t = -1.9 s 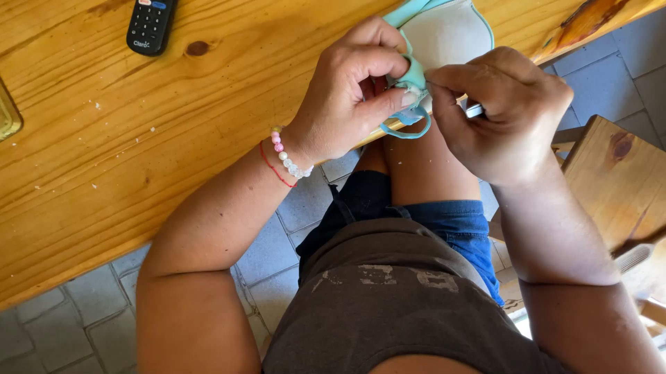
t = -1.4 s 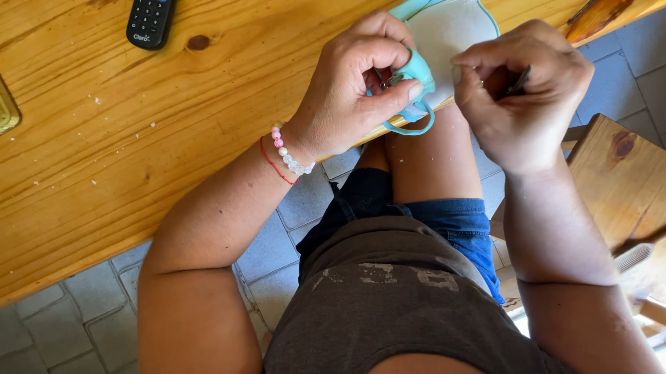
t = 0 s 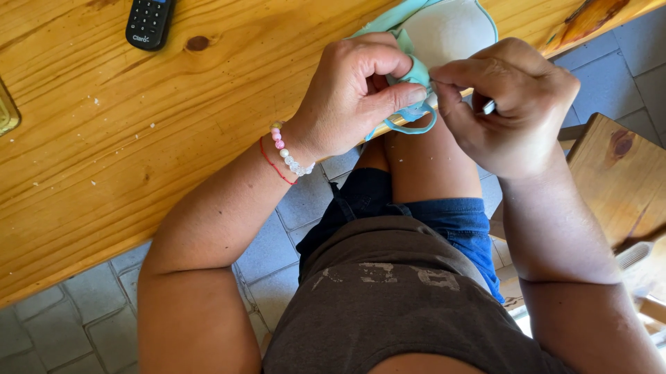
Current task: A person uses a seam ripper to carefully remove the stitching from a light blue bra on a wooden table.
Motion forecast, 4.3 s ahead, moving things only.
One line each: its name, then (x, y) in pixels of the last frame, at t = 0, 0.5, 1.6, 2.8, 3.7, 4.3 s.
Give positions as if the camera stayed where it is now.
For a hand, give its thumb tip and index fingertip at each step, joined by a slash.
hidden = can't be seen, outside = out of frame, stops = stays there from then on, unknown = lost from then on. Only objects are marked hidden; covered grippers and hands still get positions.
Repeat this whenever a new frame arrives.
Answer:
scissors with red and black handles: (488, 107) (498, 77) (520, 107) (501, 113) stops
left hand: (425, 93)/(406, 94) (423, 90)/(393, 96) (414, 73)/(392, 80) (407, 81)/(399, 80) (409, 84)/(400, 85) (412, 82)/(400, 88)
right hand: (437, 70)/(438, 73) (466, 65)/(464, 66) (470, 68)/(459, 50) (435, 88)/(444, 105) (415, 88)/(444, 101) (416, 89)/(452, 103)

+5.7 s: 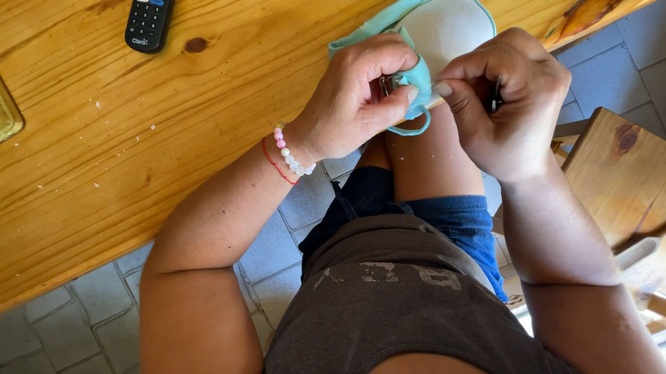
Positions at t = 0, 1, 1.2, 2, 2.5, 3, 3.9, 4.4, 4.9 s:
scissors with red and black handles: (497, 98) (503, 116) (512, 108) (504, 108) (510, 108) (509, 109) (504, 115) stops
left hand: (407, 88)/(397, 91) (404, 79)/(378, 87) (407, 81)/(379, 92) (410, 84)/(384, 93) (411, 85)/(382, 95) (408, 85)/(387, 96) (419, 87)/(393, 97) stops
right hand: (438, 70)/(448, 82) (450, 90)/(445, 100) (435, 87)/(447, 103) (426, 86)/(441, 101) (427, 95)/(447, 106) (426, 88)/(448, 101) (429, 87)/(457, 109) stops

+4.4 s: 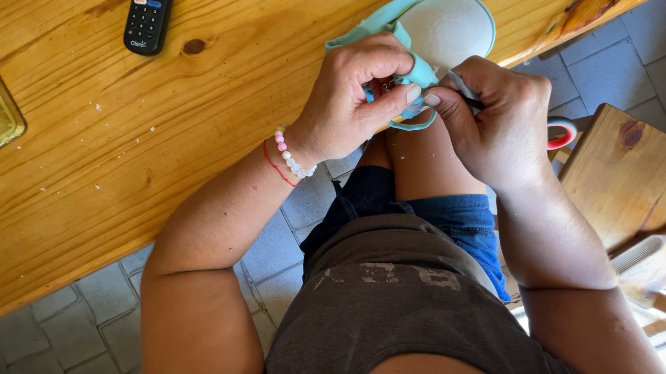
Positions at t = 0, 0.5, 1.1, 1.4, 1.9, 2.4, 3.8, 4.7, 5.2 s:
scissors with red and black handles: (504, 112) (504, 114) (495, 113) (482, 112) (498, 106) (508, 101) (520, 111) (525, 106) (519, 102)
left hand: (416, 87)/(389, 99) (416, 90)/(392, 99) (419, 91)/(398, 100) (411, 91)/(392, 99) (404, 89)/(393, 94) (415, 85)/(394, 91) (421, 79)/(397, 88) (419, 81)/(397, 93) (420, 87)/(397, 97)
right hand: (428, 86)/(454, 107) (428, 86)/(454, 108) (431, 93)/(451, 100) (454, 85)/(457, 103) (432, 86)/(442, 89) (445, 74)/(452, 88) (444, 89)/(451, 100) (427, 91)/(449, 98) (425, 98)/(441, 99)

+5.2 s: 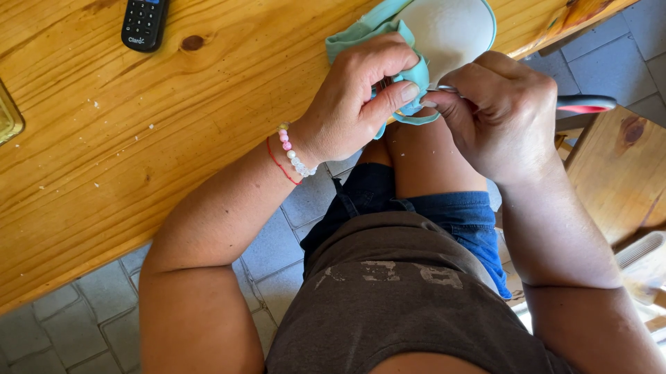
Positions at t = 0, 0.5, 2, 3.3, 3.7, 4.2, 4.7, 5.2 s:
scissors with red and black handles: (520, 98) (525, 96) (500, 107) (511, 113) (512, 113) (504, 114) stops
left hand: (421, 83)/(397, 94) (418, 86)/(397, 93) (426, 85)/(407, 96) (423, 81)/(405, 95) (421, 81)/(405, 94) (426, 88)/(389, 99) (430, 88)/(389, 101) (435, 91)/(409, 108)
right hand: (425, 94)/(441, 96) (425, 100)/(443, 92) (430, 93)/(451, 101) (424, 93)/(457, 108) (425, 95)/(463, 111) (426, 97)/(447, 94) (435, 93)/(449, 91) (455, 83)/(453, 55)

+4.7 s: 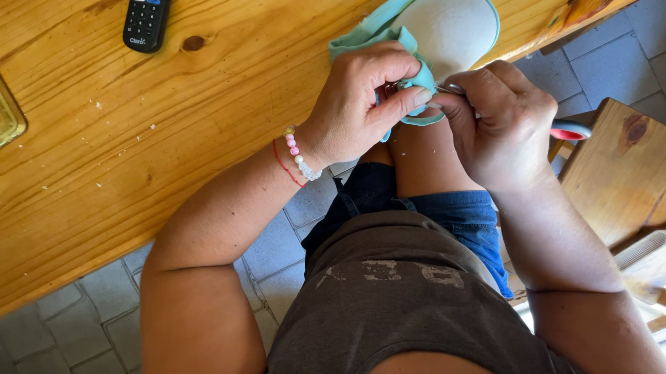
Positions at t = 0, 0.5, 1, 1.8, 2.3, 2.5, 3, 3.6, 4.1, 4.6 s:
scissors with red and black handles: (508, 111) (505, 113) (512, 115) (513, 99) (497, 114) (509, 103) (546, 80) (498, 102) (517, 104) (481, 112)
left hand: (430, 88)/(389, 101) (434, 91)/(408, 108) (437, 92)/(398, 116) (416, 87)/(408, 98) (419, 90)/(407, 99) (425, 94)/(403, 99) (415, 84)/(405, 99) (429, 94)/(410, 99) (415, 89)/(403, 103) (415, 93)/(402, 105)
right hand: (435, 93)/(448, 91) (455, 83)/(452, 55) (453, 87)/(449, 49) (466, 58)/(472, 79) (437, 77)/(440, 77) (439, 83)/(439, 85) (491, 45)/(533, 94) (438, 82)/(440, 87) (456, 72)/(460, 74) (443, 81)/(443, 88)

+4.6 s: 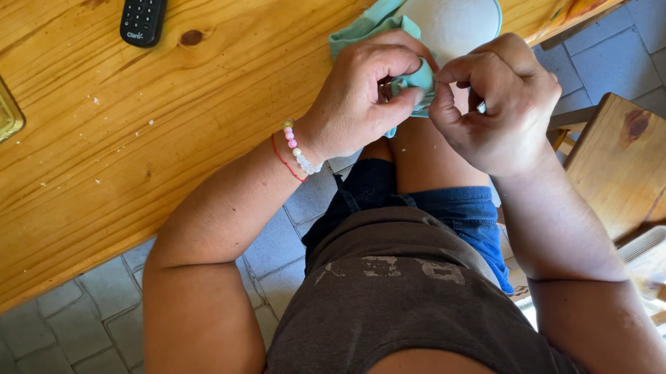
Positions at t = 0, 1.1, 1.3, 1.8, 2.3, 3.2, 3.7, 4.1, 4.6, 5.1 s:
scissors with red and black handles: (483, 106) (495, 108) (499, 102) (551, 101) (516, 107) (543, 100) (545, 100) (543, 102) (512, 112) (491, 98)
left hand: (416, 86)/(403, 99) (432, 93)/(393, 101) (428, 93)/(397, 99) (420, 71)/(393, 83) (422, 72)/(392, 82) (426, 76)/(391, 87) (426, 77)/(392, 87) (427, 76)/(395, 86) (429, 75)/(395, 87) (418, 79)/(393, 90)
right hand: (444, 74)/(444, 82) (453, 75)/(451, 79) (453, 72)/(449, 76) (524, 102)/(523, 4) (461, 79)/(462, 58) (464, 73)/(460, 74) (465, 75)/(460, 73) (464, 75)/(458, 75) (456, 83)/(456, 67) (442, 74)/(446, 82)

